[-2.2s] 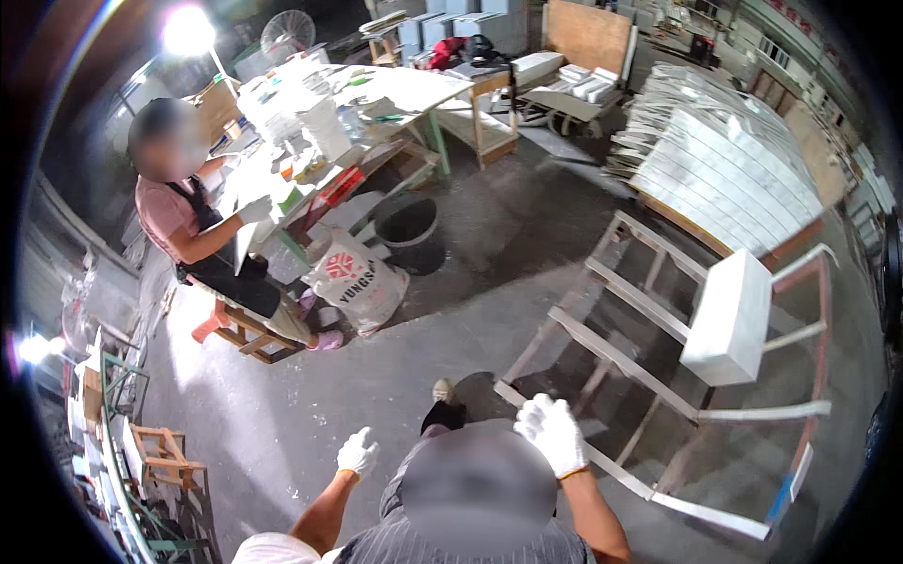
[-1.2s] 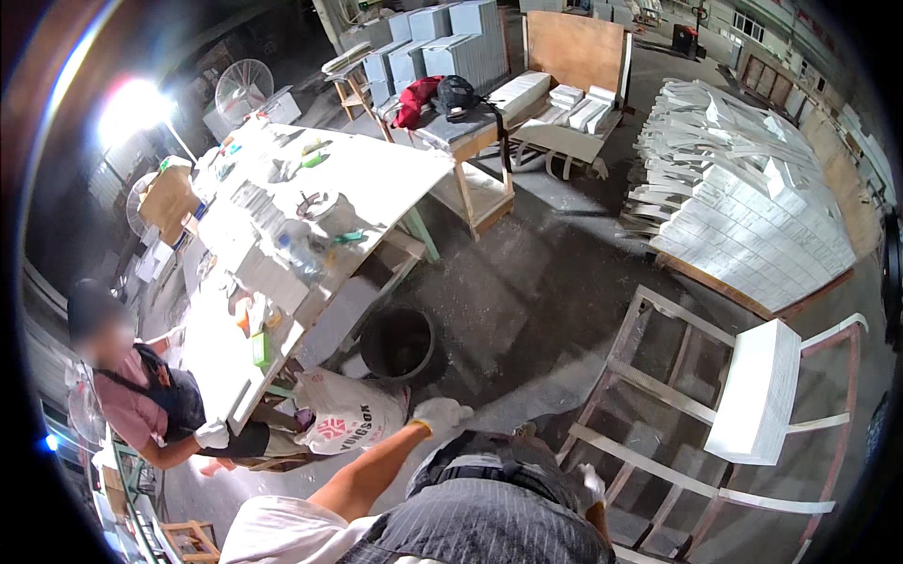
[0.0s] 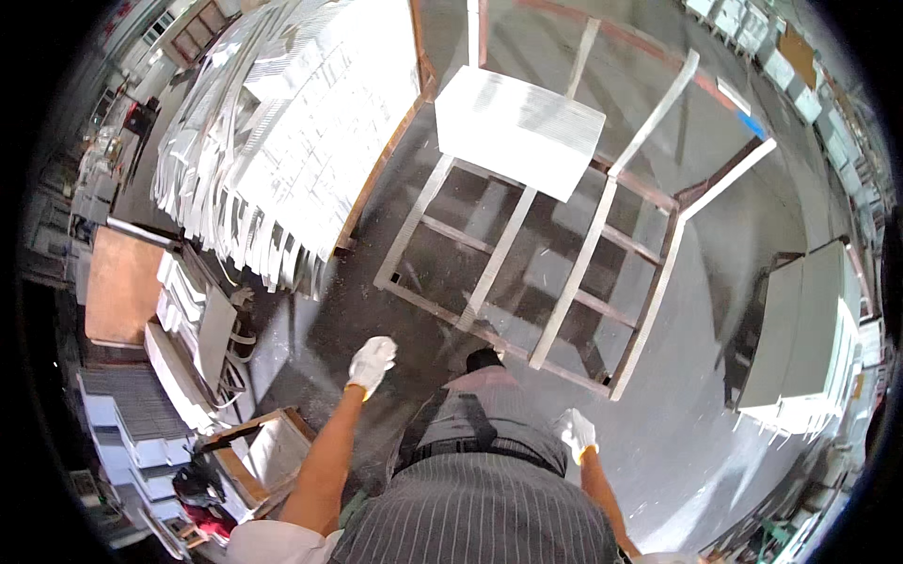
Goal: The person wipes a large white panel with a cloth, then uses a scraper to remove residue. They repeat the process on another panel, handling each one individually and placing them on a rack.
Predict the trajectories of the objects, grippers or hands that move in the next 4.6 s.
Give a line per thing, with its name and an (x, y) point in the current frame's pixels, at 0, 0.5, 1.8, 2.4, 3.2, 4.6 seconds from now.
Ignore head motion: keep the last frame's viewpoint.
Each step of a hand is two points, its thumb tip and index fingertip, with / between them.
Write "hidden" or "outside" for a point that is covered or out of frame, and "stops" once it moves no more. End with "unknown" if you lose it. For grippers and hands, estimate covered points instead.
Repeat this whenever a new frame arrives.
large white marble panel: (508, 152) (508, 152) (508, 152) (504, 165) (504, 169) (496, 198)
left hand: (389, 348)/(391, 346) (360, 403)/(359, 393) (438, 151)/(430, 151) (437, 107)/(432, 113) (430, 114)/(428, 118) (431, 139)/(429, 136)
right hand: (574, 409)/(568, 415) (596, 362)/(581, 368) (588, 208)/(594, 213) (596, 175)/(600, 182) (592, 184)/(598, 186) (575, 220)/(578, 222)

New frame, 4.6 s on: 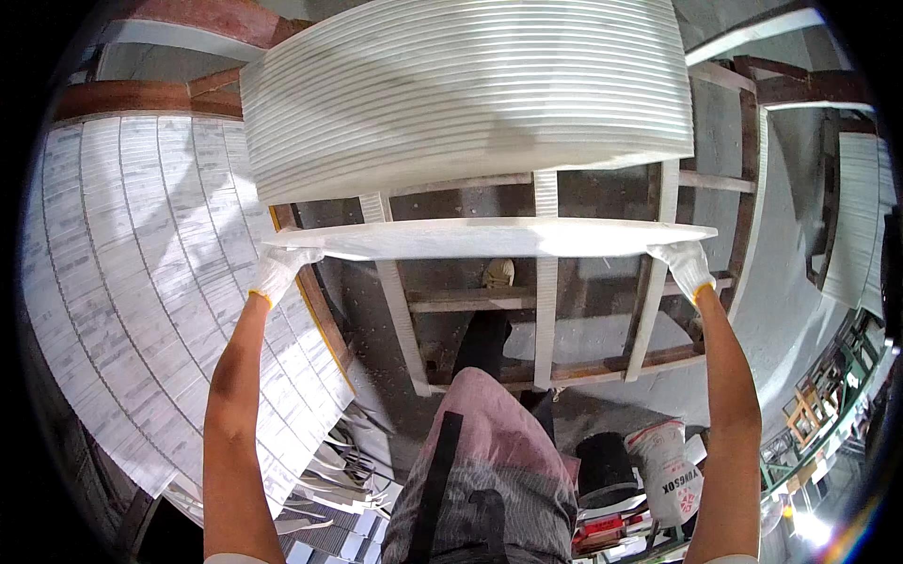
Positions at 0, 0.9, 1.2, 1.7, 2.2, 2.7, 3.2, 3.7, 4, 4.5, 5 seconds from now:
large white marble panel: (491, 238) (603, 543) (626, 562) (653, 558) (716, 510) (770, 488) (810, 453) (834, 428) (839, 418) (848, 407) (850, 406)
left hand: (320, 255)/(311, 241) (422, 543)/(431, 522) outside/(604, 558) (728, 545)/(726, 525) (799, 453)/(793, 435) (835, 437)/(830, 430) (856, 405)/(854, 398) (873, 383)/(871, 378) (874, 368)/(873, 362) (877, 365)/(875, 361) (875, 375)/(873, 374)
right hand: (653, 248)/(654, 236) (679, 533)/(666, 523) (666, 557)/(659, 547) outside/(644, 556) (690, 537)/(685, 529) (739, 516)/(734, 510) (786, 483)/(783, 477) (806, 462)/(802, 459) (818, 451)/(813, 448) (829, 440)/(825, 437) (828, 436)/(825, 434)

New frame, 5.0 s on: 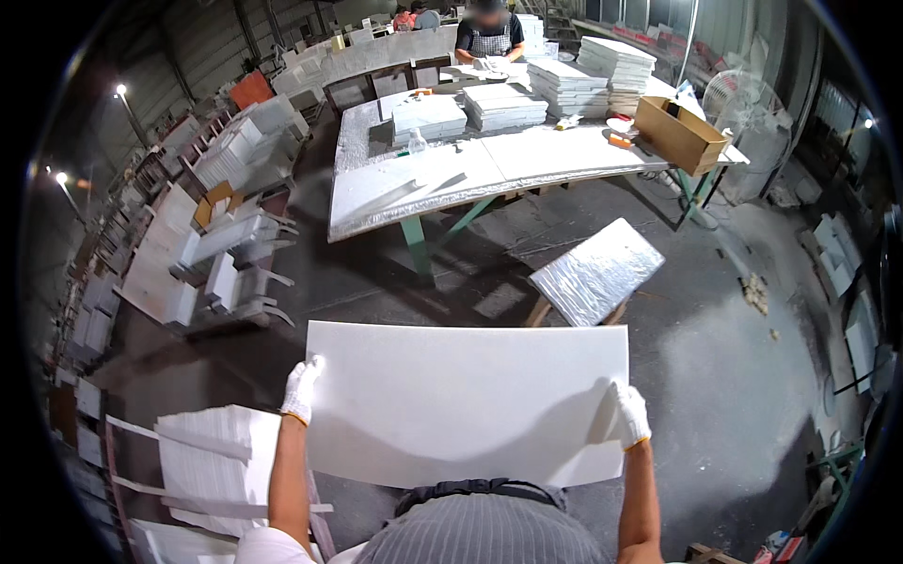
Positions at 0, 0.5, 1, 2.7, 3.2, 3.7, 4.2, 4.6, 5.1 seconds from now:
large white marble panel: (467, 405) (456, 309) (459, 258) (556, 220) (555, 217) (557, 212) (547, 209) (547, 200) (543, 179)
left hand: (315, 363)/(321, 372) (321, 273)/(325, 279) (339, 213)/(342, 220) (479, 170)/(479, 185) (475, 174)/(472, 189) (476, 167)/(465, 183) (467, 169)/(457, 184) (498, 133)/(492, 139) (465, 201)/(438, 199)
right hand: (614, 387)/(610, 398) (582, 262)/(581, 275) (577, 222)/(575, 235) (634, 184)/(635, 197) (643, 186)/(641, 200) (643, 193)/(641, 202) (629, 182)/(630, 193) (623, 173)/(635, 172) (574, 137)/(567, 123)

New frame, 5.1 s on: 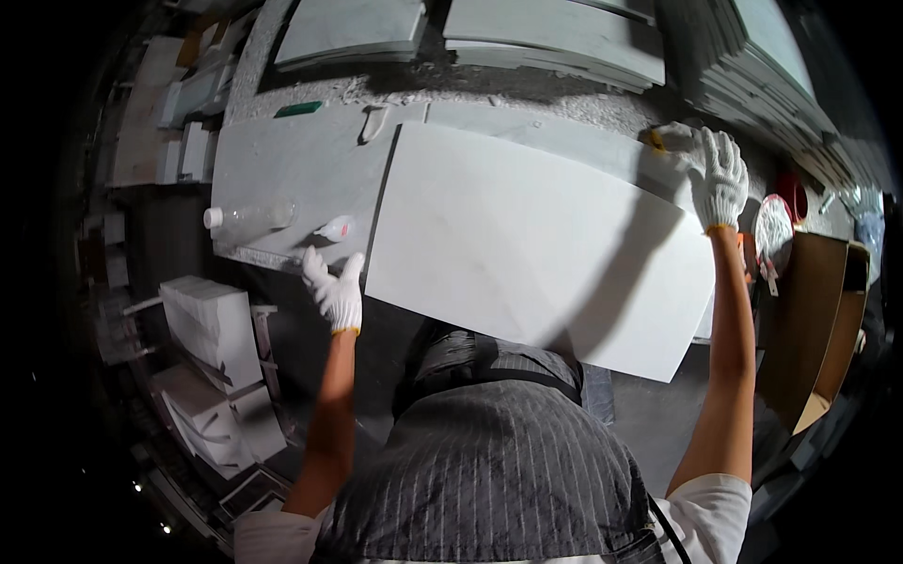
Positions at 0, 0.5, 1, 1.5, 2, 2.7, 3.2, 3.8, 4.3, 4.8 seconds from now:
spare white glove used as a cloth: (673, 138) (704, 164) (640, 205) (685, 246) (581, 230) (697, 301) (681, 320) (684, 342) (682, 274) (459, 166)
small white bottle with red label: (336, 228) (324, 231) (301, 227) stops
left hand: (358, 257)/(314, 250) (338, 228)/(327, 234) (322, 224)/(310, 226) (335, 285)/(299, 270) (396, 283)/(372, 253) (388, 294)/(376, 271) (389, 286)/(385, 266) (387, 290)/(389, 275) (363, 301)/(358, 289) (358, 302)/(353, 292)
right hand: (696, 170)/(706, 135) (700, 190)/(713, 197) (648, 234)/(650, 203) (679, 266)/(703, 243) (590, 260)/(607, 226) (683, 310)/(702, 294) (673, 341)/(695, 324) (671, 334)/(680, 316) (667, 294)/(693, 269) (483, 186)/(474, 162)

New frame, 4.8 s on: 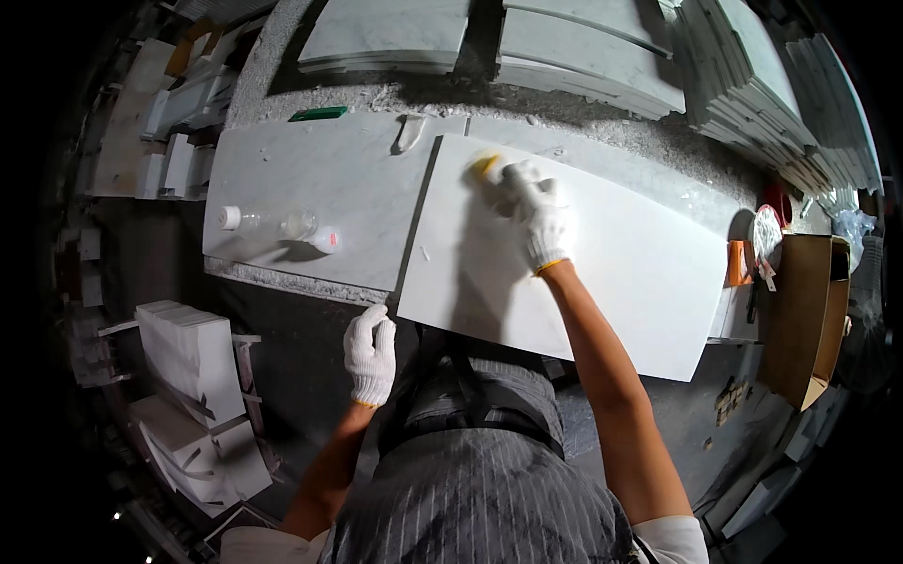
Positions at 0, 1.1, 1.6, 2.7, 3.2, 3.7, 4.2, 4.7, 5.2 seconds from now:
spare white glove used as a cloth: (499, 182) (621, 181) (460, 297) (499, 314) (620, 209) (408, 310) (453, 175) (701, 273) (490, 185)
left hand: (388, 323)/(382, 312) (375, 350)/(371, 339) (360, 371)/(355, 360) (369, 357)/(372, 344) (367, 360)/(363, 347) (377, 364)/(377, 350) (375, 366)/(373, 352) (372, 361)/(373, 347) (399, 364)/(399, 352)
right hand: (523, 203)/(515, 178) (619, 191)/(622, 171) (509, 310)/(491, 280) (507, 338)/(516, 314) (617, 231)/(631, 207) (434, 295)/(423, 279) (476, 207)/(465, 177) (690, 295)/(706, 270) (514, 219)/(516, 187)

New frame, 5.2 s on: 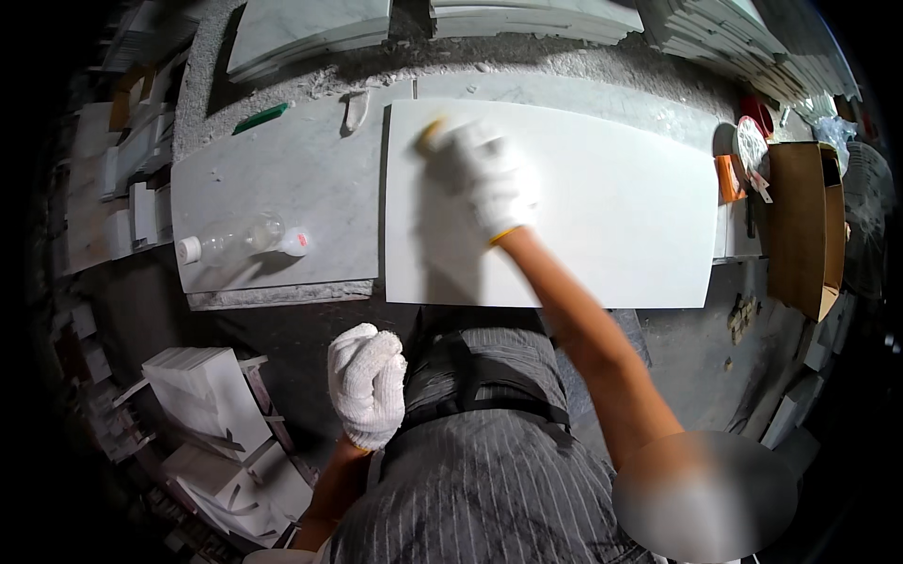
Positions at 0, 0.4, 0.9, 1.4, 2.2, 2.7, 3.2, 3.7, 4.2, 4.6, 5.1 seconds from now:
spare white glove used as a cloth: (446, 145) (577, 213) (703, 167) (546, 117) (618, 233) (396, 297) (708, 263) (605, 272) (373, 339) (614, 155) (355, 255)
left hand: (395, 357)/(390, 344) (406, 350)/(402, 335) (439, 332)/(441, 314) (417, 341)/(417, 324) (386, 359)/(385, 343) (428, 354)/(433, 339) (443, 343)/(450, 329) (412, 352)/(416, 340) (365, 375)/(358, 364) (344, 374)/(338, 362) (340, 376)/(331, 366)
right hand: (480, 174)/(475, 140) (591, 246)/(592, 210) (703, 175)/(718, 160) (552, 132)/(564, 108) (651, 247)/(630, 225) (431, 292)/(412, 273) (709, 276)/(720, 260) (603, 288)/(623, 265) (386, 349)/(365, 322) (609, 183)/(621, 152) (395, 259)/(361, 243)

